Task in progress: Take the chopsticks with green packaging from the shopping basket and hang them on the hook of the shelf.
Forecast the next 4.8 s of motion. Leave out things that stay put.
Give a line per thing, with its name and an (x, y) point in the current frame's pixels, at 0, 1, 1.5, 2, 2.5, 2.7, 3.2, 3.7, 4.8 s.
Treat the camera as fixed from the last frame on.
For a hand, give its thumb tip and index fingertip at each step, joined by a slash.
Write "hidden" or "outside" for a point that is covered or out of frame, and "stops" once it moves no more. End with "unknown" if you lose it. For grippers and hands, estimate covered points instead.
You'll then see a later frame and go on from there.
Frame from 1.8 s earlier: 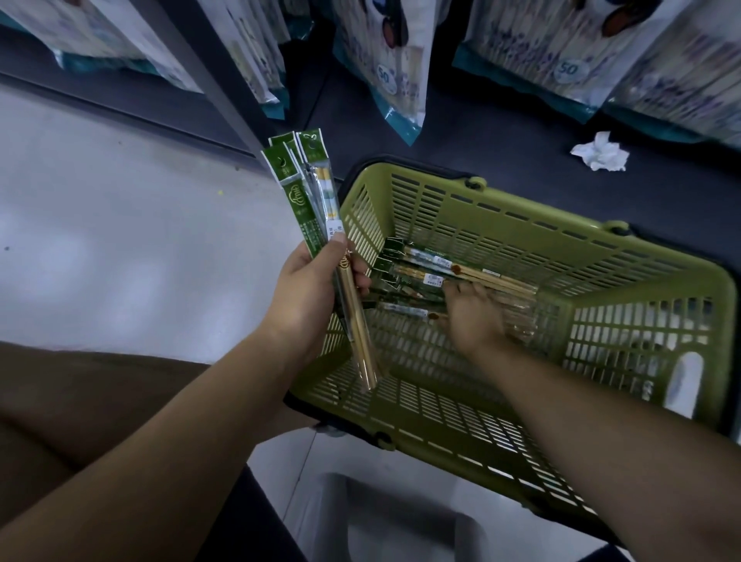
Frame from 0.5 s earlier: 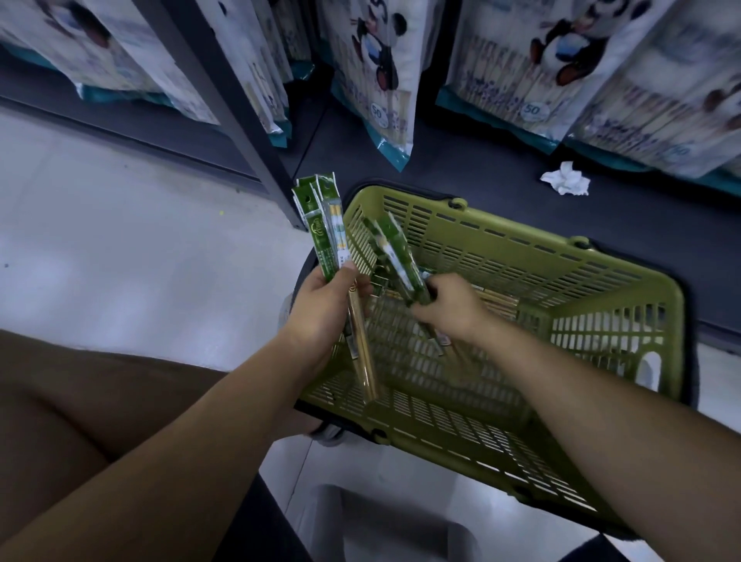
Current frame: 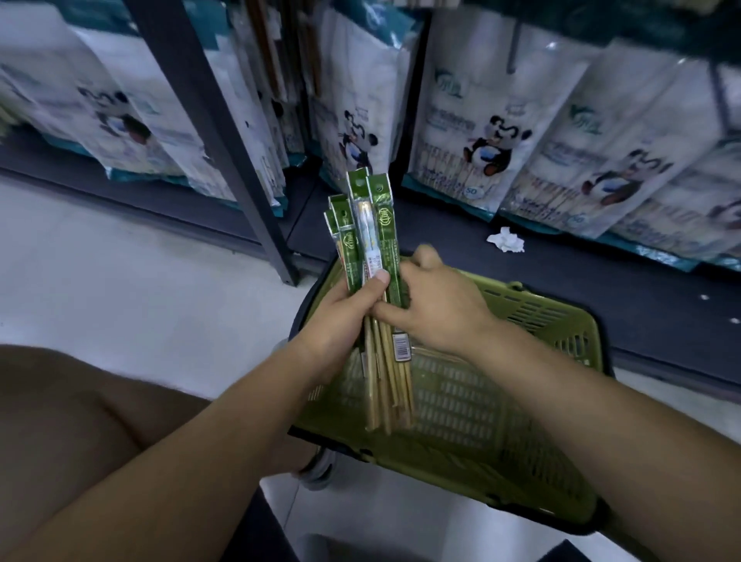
bunch of green chopstick packs: (373, 299) outside hidden hidden hidden hidden hidden hidden hidden

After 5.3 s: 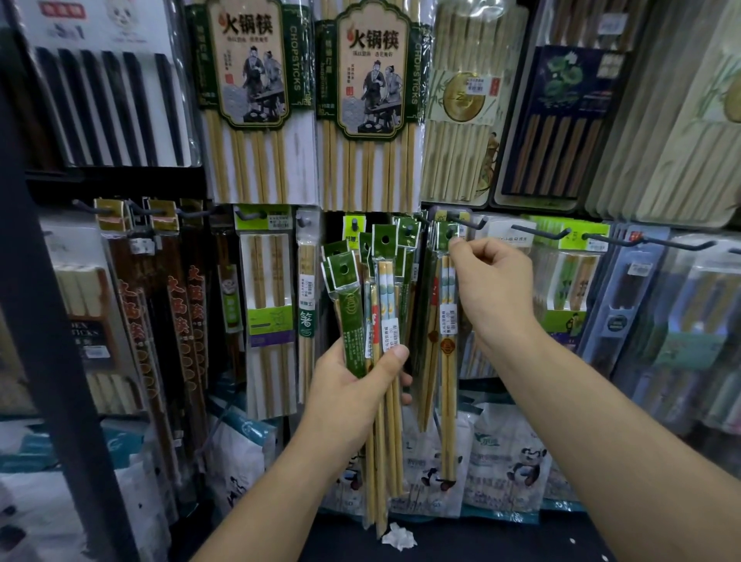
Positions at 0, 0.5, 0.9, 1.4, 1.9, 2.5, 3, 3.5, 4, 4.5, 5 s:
green chopstick pack with blue band: (448, 350) (430, 328) hidden hidden hidden hidden hidden hidden hidden hidden hidden
green chopstick pack with blue band: (391, 359) (400, 361) (436, 350) (440, 341) (433, 332) hidden hidden hidden hidden hidden hidden
green chopstick pack with red band: hidden hidden (386, 377) (384, 377) (398, 373) (443, 346) (433, 331) hidden hidden hidden hidden
green chopstick pack with red band: hidden hidden hidden hidden (380, 379) (374, 377) (396, 381) (438, 335) (447, 343) (439, 329) hidden
green chopstick pack with blue band: hidden hidden hidden hidden hidden hidden (387, 355) (382, 368) (385, 367) (399, 370) (435, 339)
left hand: (400, 348)/(392, 339) (413, 359)/(399, 344) (399, 345)/(397, 340) (400, 346)/(391, 336) (410, 347)/(402, 338) (393, 340)/(363, 313) (394, 342)/(403, 334) (383, 340)/(386, 344) (388, 338)/(389, 339) (407, 351)/(409, 343) (392, 339)/(390, 318)
right hand: (456, 238)/(452, 265) (415, 261)/(412, 273) (453, 237)/(447, 250) (455, 238)/(451, 260) (420, 264)/(411, 281) (456, 243)/(453, 270) (419, 258)/(411, 273) (458, 237)/(451, 258) (455, 241)/(456, 269) (430, 250)/(421, 272) (459, 233)/(457, 260)

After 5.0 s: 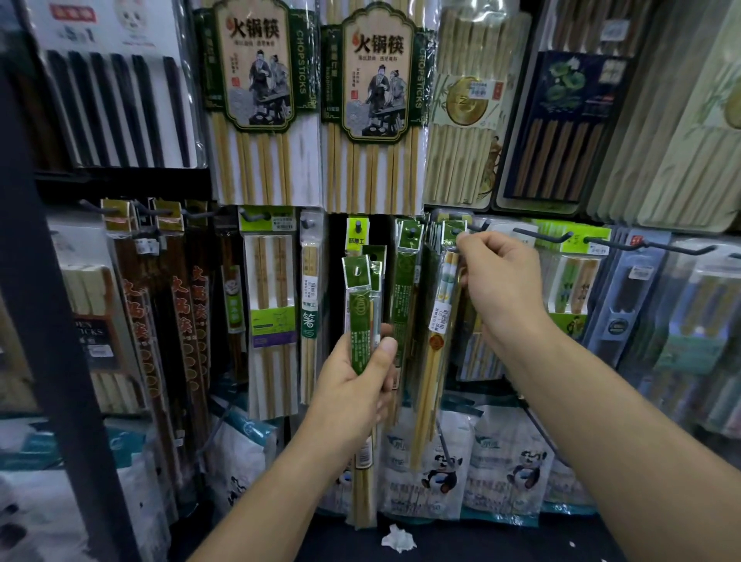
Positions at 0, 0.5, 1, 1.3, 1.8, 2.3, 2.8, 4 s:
bunch of green chopstick packs: (364, 377) (375, 377) (368, 377) (370, 377) (370, 377) (367, 377) (372, 370) (433, 352)
green chopstick pack with blue band: (437, 341) (448, 325) hidden hidden hidden hidden hidden hidden
green chopstick pack with blue band: hidden (390, 358) (432, 351) (445, 342) (443, 341) (435, 333) (435, 333) hidden
green chopstick pack with red band: hidden hidden (373, 381) (375, 380) (375, 380) (373, 380) (416, 345) hidden
left hand: (395, 341)/(392, 320) (394, 341)/(397, 337) (383, 338)/(400, 336) (384, 338)/(402, 330) (386, 341)/(402, 328) (381, 341)/(390, 332) (389, 340)/(402, 322) (441, 319)/(446, 295)
right hand: (461, 236)/(459, 263) (446, 253)/(438, 274) (454, 246)/(444, 269) (463, 236)/(457, 265) (463, 236)/(463, 268) (455, 254)/(453, 276) (452, 241)/(443, 259) (458, 250)/(452, 264)

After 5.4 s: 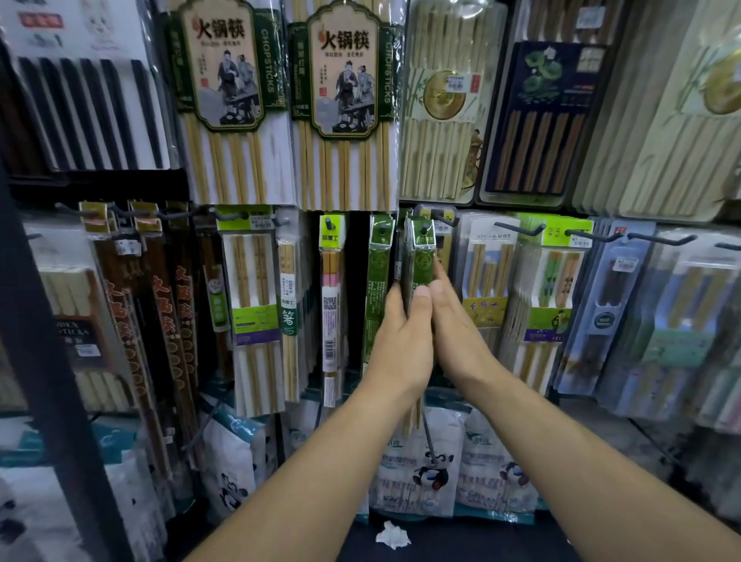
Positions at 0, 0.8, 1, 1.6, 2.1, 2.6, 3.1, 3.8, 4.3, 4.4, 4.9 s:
left hand: (422, 283)/(401, 270) (404, 406)/(392, 382) (331, 540)/(342, 541) outside outside outside outside outside outside outside outside
right hand: (428, 277)/(430, 250) (449, 364)/(436, 354) (415, 505)/(408, 514) outside outside outside outside outside outside outside outside

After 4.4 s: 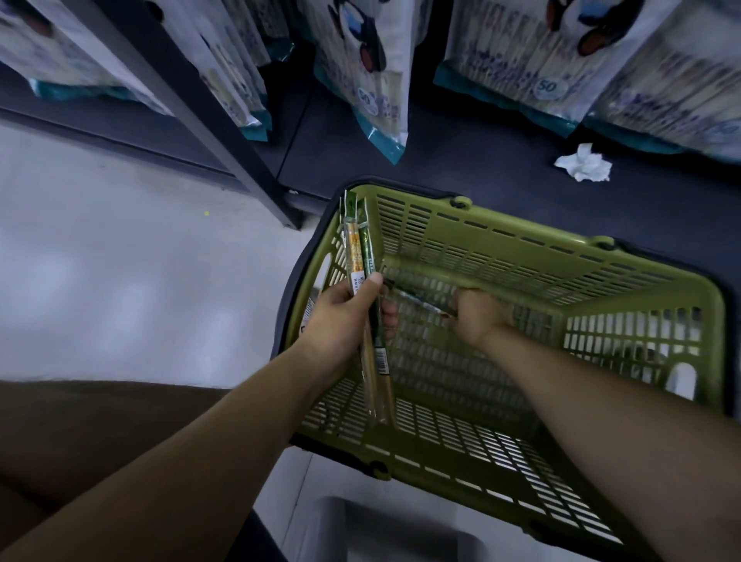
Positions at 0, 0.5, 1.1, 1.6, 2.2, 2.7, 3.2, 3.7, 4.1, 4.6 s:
bunch of green chopstick packs: (368, 311) (406, 306) hidden hidden hidden hidden hidden hidden hidden hidden
green chopstick pack with blue band: (452, 315) (437, 267) hidden hidden hidden hidden hidden hidden hidden hidden
left hand: (375, 276)/(385, 294) (413, 235)/(431, 239) unknown
right hand: (447, 317)/(455, 313) (417, 298)/(447, 290) unknown

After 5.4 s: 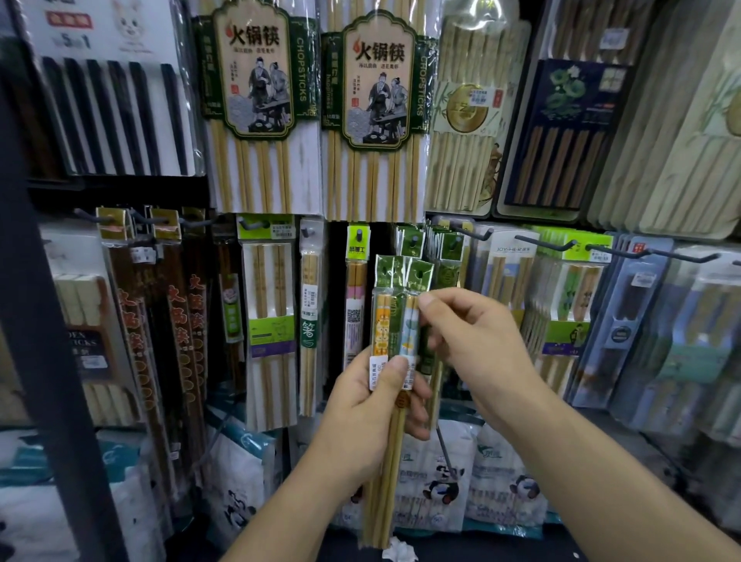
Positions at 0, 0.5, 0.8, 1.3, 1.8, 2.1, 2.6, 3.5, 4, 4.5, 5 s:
bunch of green chopstick packs: (380, 396) (371, 395) (374, 400) (377, 399) (380, 399) (378, 399) (371, 402) (388, 401) (441, 349) (443, 352) (441, 336)
green chopstick pack with blue band: (402, 394) (443, 363) (446, 359) (448, 359) (434, 342) (434, 342) hidden hidden hidden hidden hidden
green chopstick pack with barcode: hidden (382, 387) (387, 389) (391, 387) (395, 394) (409, 385) (440, 344) (440, 342) hidden hidden hidden
left hand: (404, 359)/(416, 365) (387, 358)/(408, 369) (391, 357)/(405, 369) (390, 358)/(406, 379) (398, 362)/(422, 366) (399, 361)/(421, 350) (390, 364)/(411, 358) (406, 351)/(423, 379) (447, 340)/(449, 341) (447, 340)/(447, 337) (445, 328)/(435, 315)
right hand: (423, 295)/(412, 307) (464, 249)/(453, 272) (464, 245)/(453, 270) (457, 254)/(454, 280) (439, 277)/(430, 289) (443, 270)/(434, 289) (468, 238)/(463, 268) (424, 286)/(419, 303) (467, 232)/(465, 267) (466, 232)/(470, 273) (461, 298)/(458, 290)

